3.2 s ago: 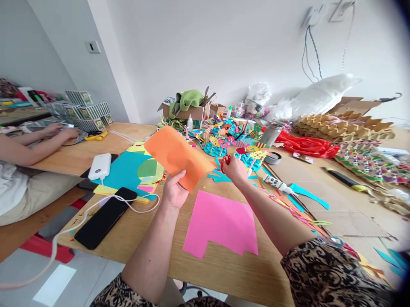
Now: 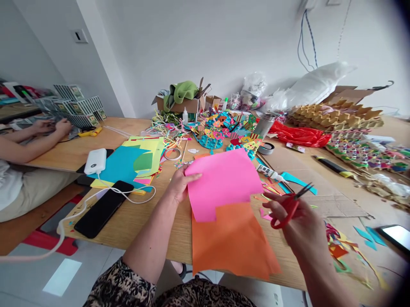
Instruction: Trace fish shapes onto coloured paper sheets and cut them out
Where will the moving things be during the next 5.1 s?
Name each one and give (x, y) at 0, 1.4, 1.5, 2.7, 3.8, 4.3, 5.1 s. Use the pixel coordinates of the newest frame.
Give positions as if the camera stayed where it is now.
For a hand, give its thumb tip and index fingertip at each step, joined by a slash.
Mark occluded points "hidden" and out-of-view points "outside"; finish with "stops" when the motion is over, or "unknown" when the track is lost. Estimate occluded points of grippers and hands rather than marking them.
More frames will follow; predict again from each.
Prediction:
pink paper sheet: (222, 182) (228, 209) (227, 208) (222, 208) stops
red-handled scissors: (290, 206) (222, 252) (222, 251) (232, 201) stops
left hand: (204, 175)/(199, 166) (207, 233)/(212, 237) (205, 235)/(211, 239) (215, 231)/(204, 228) (219, 230)/(201, 222) stops
right hand: (265, 201)/(271, 202) (223, 249)/(226, 259) (223, 248)/(225, 258) (239, 205)/(234, 200) (209, 156)/(206, 155) unknown

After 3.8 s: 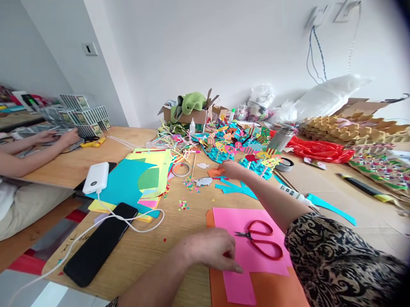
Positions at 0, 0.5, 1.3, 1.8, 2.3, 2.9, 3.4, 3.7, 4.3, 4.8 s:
yellow paper fish template: hidden hidden hidden hidden (204, 174) (201, 176) (203, 175) (211, 173) (264, 264) (242, 289)
left hand: (248, 282)/(223, 267) (245, 281)/(223, 264) (247, 281)/(223, 265) (248, 280)/(224, 268) (249, 282)/(225, 269) (247, 281)/(225, 268) (247, 283)/(224, 267) (245, 281)/(224, 265) (238, 271)/(225, 271) (236, 268)/(227, 272)

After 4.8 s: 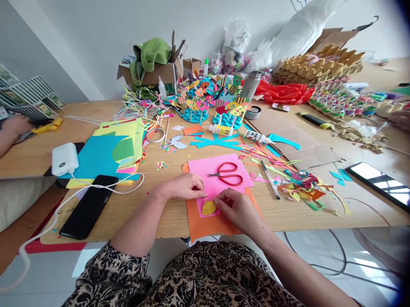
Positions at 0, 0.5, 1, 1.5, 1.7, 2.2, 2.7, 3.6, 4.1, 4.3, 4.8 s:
left hand: (206, 197)/(199, 201) (207, 197)/(199, 200) (207, 196)/(198, 199) (207, 196)/(198, 199) (207, 195)/(199, 199) (207, 196)/(200, 200) (208, 196)/(199, 200) (207, 192)/(198, 196) (204, 168)/(201, 175) (197, 159)/(198, 163) (198, 180)/(201, 178)
right hand: (215, 200)/(218, 207) (220, 204)/(213, 199) (208, 212)/(210, 202) (212, 208)/(213, 205) (215, 207)/(215, 203) (207, 216)/(205, 211) (212, 216)/(206, 212) (212, 213)/(206, 208) (212, 214)/(206, 208) (212, 215)/(207, 209) (207, 208)/(205, 210)

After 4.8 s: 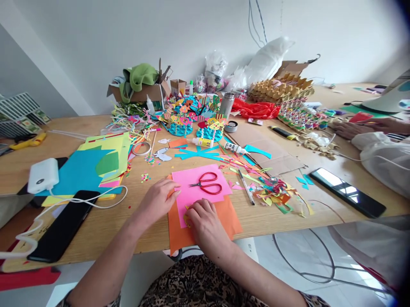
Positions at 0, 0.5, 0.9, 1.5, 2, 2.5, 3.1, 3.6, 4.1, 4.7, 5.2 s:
red-handled scissors: (205, 183) (212, 183) (218, 183) (247, 207) (245, 217) (246, 213) stops
yellow paper fish template: (188, 217) (190, 218) (189, 214) (184, 220) (181, 219) (193, 207) (210, 191) (211, 195) (207, 198) (201, 199) (201, 198)
left hand: (179, 191)/(182, 189) (195, 227)/(199, 213) (196, 228)/(198, 213) (186, 223)/(191, 209) (182, 221)/(188, 212) (176, 216)/(183, 214) (205, 206)/(212, 191) (216, 220)/(216, 208) (215, 220)/(213, 208) (211, 218)/(209, 207) (210, 218)/(208, 206)

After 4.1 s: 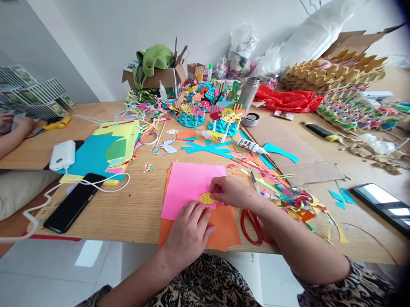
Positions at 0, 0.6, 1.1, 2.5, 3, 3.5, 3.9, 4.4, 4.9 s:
left hand: (212, 224)/(213, 210) (208, 222)/(208, 209) (207, 221)/(207, 208) (207, 220)/(206, 205) (207, 220)/(205, 206) (207, 219)/(206, 206) (207, 219)/(207, 204) stops
right hand: (216, 196)/(213, 196) (208, 195)/(210, 196) (208, 196)/(201, 194) (214, 196)/(214, 199) (212, 198)/(213, 200) (210, 195)/(205, 193) (209, 197)/(203, 194) (210, 194)/(203, 195) (212, 186)/(207, 182)

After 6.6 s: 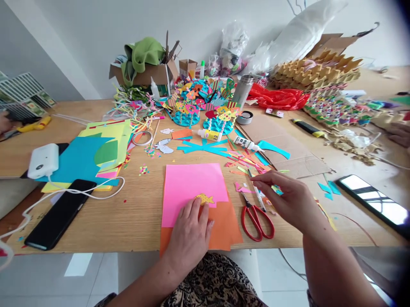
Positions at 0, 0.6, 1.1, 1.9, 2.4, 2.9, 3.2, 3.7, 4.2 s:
clear pen with black tip: (256, 189) (256, 189) (256, 189) (264, 181) (216, 173) (202, 174) (203, 174) (197, 172) (192, 175)
left hand: (210, 221)/(208, 206) (196, 217)/(204, 200) (198, 221)/(207, 203) (204, 222)/(206, 205) (205, 222)/(206, 205) stops
right hand: (257, 182)/(251, 183) (227, 211)/(209, 202) (225, 212)/(210, 201) (268, 171)/(260, 166) (218, 168)/(219, 166) (207, 178)/(207, 181) (207, 179)/(207, 182) (204, 176)/(206, 182) (197, 183)/(199, 190)

